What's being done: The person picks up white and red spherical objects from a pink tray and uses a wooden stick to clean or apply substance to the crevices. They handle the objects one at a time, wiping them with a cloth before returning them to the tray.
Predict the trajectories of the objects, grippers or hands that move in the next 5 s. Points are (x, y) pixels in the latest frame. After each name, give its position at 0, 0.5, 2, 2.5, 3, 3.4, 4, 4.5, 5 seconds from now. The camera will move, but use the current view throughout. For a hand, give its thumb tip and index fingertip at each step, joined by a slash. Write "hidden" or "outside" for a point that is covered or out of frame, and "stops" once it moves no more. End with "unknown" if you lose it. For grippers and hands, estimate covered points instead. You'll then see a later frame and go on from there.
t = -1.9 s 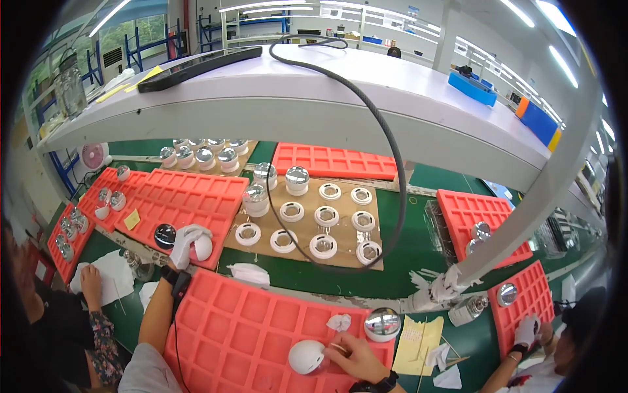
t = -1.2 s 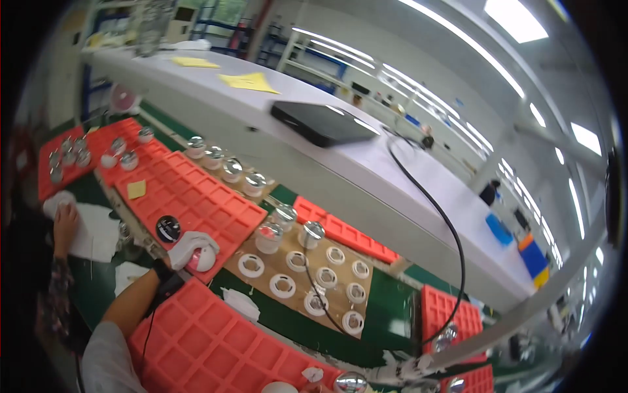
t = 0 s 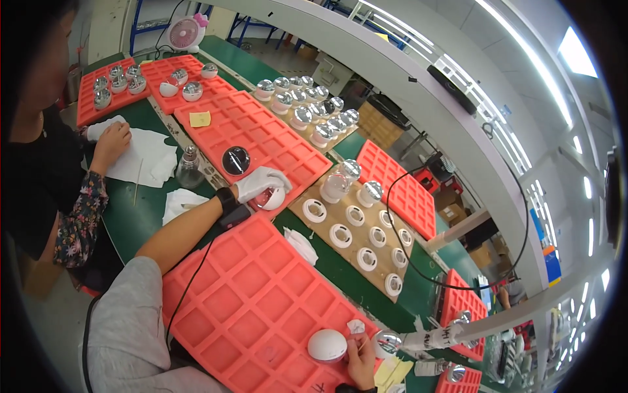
white and clear sphere: (328, 347) (328, 347) (318, 351) (322, 344) (313, 346) (318, 346) (320, 344) (326, 345) (320, 346)
thin wooden stick: (360, 345) (367, 341) (364, 333) (368, 327) (358, 325) (360, 324) (367, 335) (364, 350) (359, 336)
left hand: (278, 186)/(283, 192) (282, 176)/(285, 183) (301, 365)/(338, 346) (303, 356)/(340, 334) (300, 356)/(334, 343) (303, 358)/(336, 344) (312, 363)/(337, 347) (309, 358)/(343, 342) (301, 354)/(337, 350)
right hand: (346, 341)/(345, 342) (351, 339)/(355, 330) (357, 338)/(346, 341) (361, 335)/(348, 341) (353, 336)/(344, 339) (355, 336)/(346, 334) (365, 340)/(349, 339) (371, 338)/(352, 339) (362, 342)/(353, 341)

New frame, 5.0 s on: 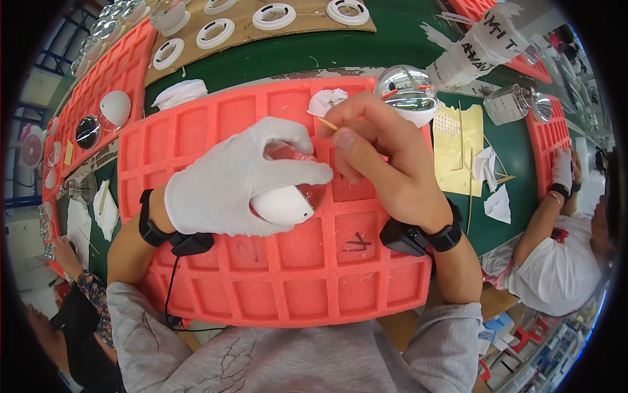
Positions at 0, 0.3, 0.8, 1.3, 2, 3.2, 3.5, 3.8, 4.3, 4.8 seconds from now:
white and clear sphere: (286, 192) (288, 190) (300, 190) (300, 183) (303, 198) (304, 198) (304, 194) (300, 187) (309, 197) (310, 199)
thin wooden stick: (330, 125) (318, 151) (319, 196) (330, 183) (321, 211) (315, 203) (323, 195) (326, 193) (330, 205) (321, 204)
left hand: (282, 220)/(320, 176) (292, 218)/(309, 165) (301, 223)/(324, 160) (309, 216)/(327, 150) (311, 219)/(328, 183) (313, 216)/(328, 177) (310, 222)/(329, 171) (304, 227)/(327, 160) (313, 216)/(334, 169) (311, 212)/(329, 176)
right hand: (343, 131)/(329, 141) (335, 158)/(335, 165) (334, 196)/(336, 194) (348, 185)/(347, 185) (339, 208)/(339, 208) (330, 205)/(337, 207) (339, 200)/(344, 200) (339, 197)/(343, 199) (344, 205)/(348, 217) (329, 209)/(343, 220)

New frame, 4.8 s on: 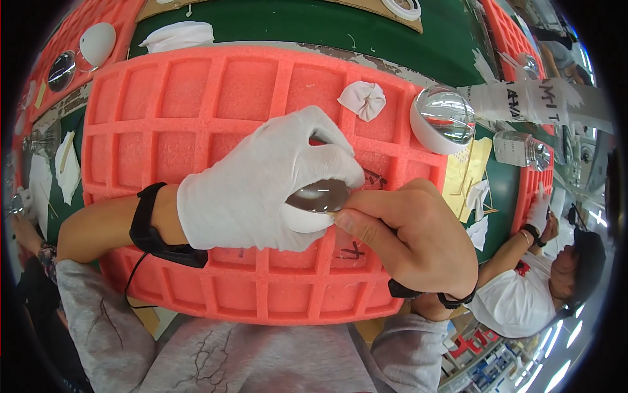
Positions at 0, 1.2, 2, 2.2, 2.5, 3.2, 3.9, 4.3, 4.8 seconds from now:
white and clear sphere: (316, 200) (319, 197) (320, 210) (324, 212) (325, 211) (320, 195) (314, 202) stops
thin wooden stick: (333, 213) (343, 209) (341, 218) (342, 219) (339, 219) (345, 210) (316, 223) (341, 218) (345, 218)
left hand: (312, 213)/(347, 182) (315, 226)/(354, 185) (315, 216)/(353, 188) (316, 216)/(350, 190) (315, 215)/(347, 189) (315, 221)/(353, 179) (318, 228)/(350, 186) stops
right hand: (343, 223)/(351, 233) (359, 220)/(355, 216) (355, 226)/(357, 221) (355, 227)/(357, 223) (351, 225)/(353, 223) (360, 217)/(360, 214) (343, 228)/(345, 233) (358, 225)/(350, 226) (363, 226)/(356, 223)

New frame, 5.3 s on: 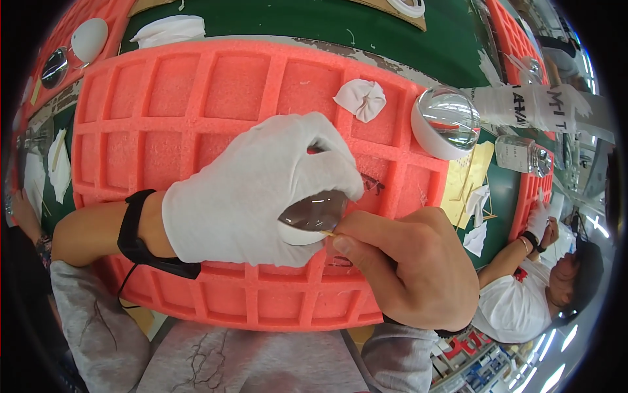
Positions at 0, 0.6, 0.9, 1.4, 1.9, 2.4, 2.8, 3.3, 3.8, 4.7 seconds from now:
white and clear sphere: (311, 213) (314, 211) (312, 201) (303, 184) (291, 194) (296, 197) (294, 200) (293, 202) (293, 197) (295, 202)
thin wooden stick: (330, 234) (325, 229) (315, 217) (336, 197) (314, 213) (321, 213) (320, 219) (314, 225) (320, 217) (308, 228)
left hand: (310, 231)/(346, 193) (314, 226)/(348, 187) (308, 224)/(343, 182) (304, 226)/(339, 174) (295, 240)/(335, 187) (295, 233)/(342, 193) (293, 238)/(336, 194) (294, 241)/(335, 196) (291, 242)/(333, 192) (297, 240)/(335, 198)
right hand: (350, 244)/(343, 239) (344, 236)/(344, 239) (337, 223)/(341, 233) (349, 206)/(345, 215) (331, 223)/(325, 227) (335, 227)/(327, 231) (334, 231)/(327, 227) (332, 234)/(331, 226) (331, 232)/(322, 233) (324, 236)/(325, 232)

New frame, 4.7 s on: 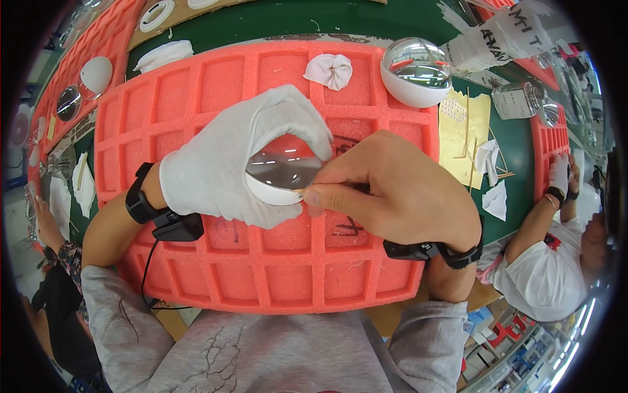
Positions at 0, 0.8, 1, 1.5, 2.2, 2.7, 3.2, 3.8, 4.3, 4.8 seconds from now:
white and clear sphere: (283, 170) (303, 160) (299, 153) (290, 142) (272, 150) (284, 152) (269, 152) (258, 135) (262, 129) (277, 147)
thin wooden stick: (299, 193) (294, 178) (311, 167) (359, 135) (305, 144) (332, 120) (289, 125) (284, 111) (294, 106) (295, 147)
left hand: (293, 209)/(317, 158) (303, 196)/(325, 139) (303, 191)/(322, 132) (302, 179)/(314, 122) (273, 193)/(302, 115) (285, 186)/(304, 116) (285, 175)/(291, 110) (267, 178)/(281, 114) (285, 161)/(272, 105) (279, 195)/(292, 118)
right hand: (312, 196)/(319, 197) (304, 189)/(324, 197) (312, 178)/(325, 185) (327, 154)/(322, 149) (293, 164)/(319, 146) (303, 161)/(323, 148) (289, 156)/(307, 143) (286, 162)/(297, 143) (290, 149)/(302, 129) (286, 155)/(305, 126)

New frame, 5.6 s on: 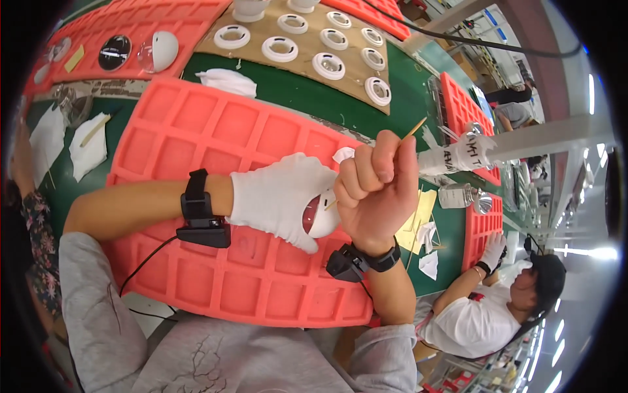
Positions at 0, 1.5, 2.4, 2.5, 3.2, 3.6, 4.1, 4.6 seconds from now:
white and clear sphere: (321, 213) (313, 233) hidden hidden (323, 223) (321, 233) (322, 220) (320, 221)
thin wooden stick: (412, 132) (367, 182) (304, 218) (302, 225) (422, 161) (416, 187) (398, 151) (415, 172)
left hand: (316, 231)/(319, 203) (318, 227)/(324, 211) (326, 234)/(327, 210) (325, 233)/(327, 209) (319, 223)/(320, 203) (320, 241)/(323, 217) (325, 230)/(324, 209) (320, 227)/(322, 204)
right hand: (411, 132)/(386, 175) (404, 158)/(365, 204) (307, 237)/(304, 244) (311, 237)/(307, 245) (417, 170)/(374, 210) (404, 172)/(362, 221) (391, 183)/(357, 219) (409, 184)/(367, 221)

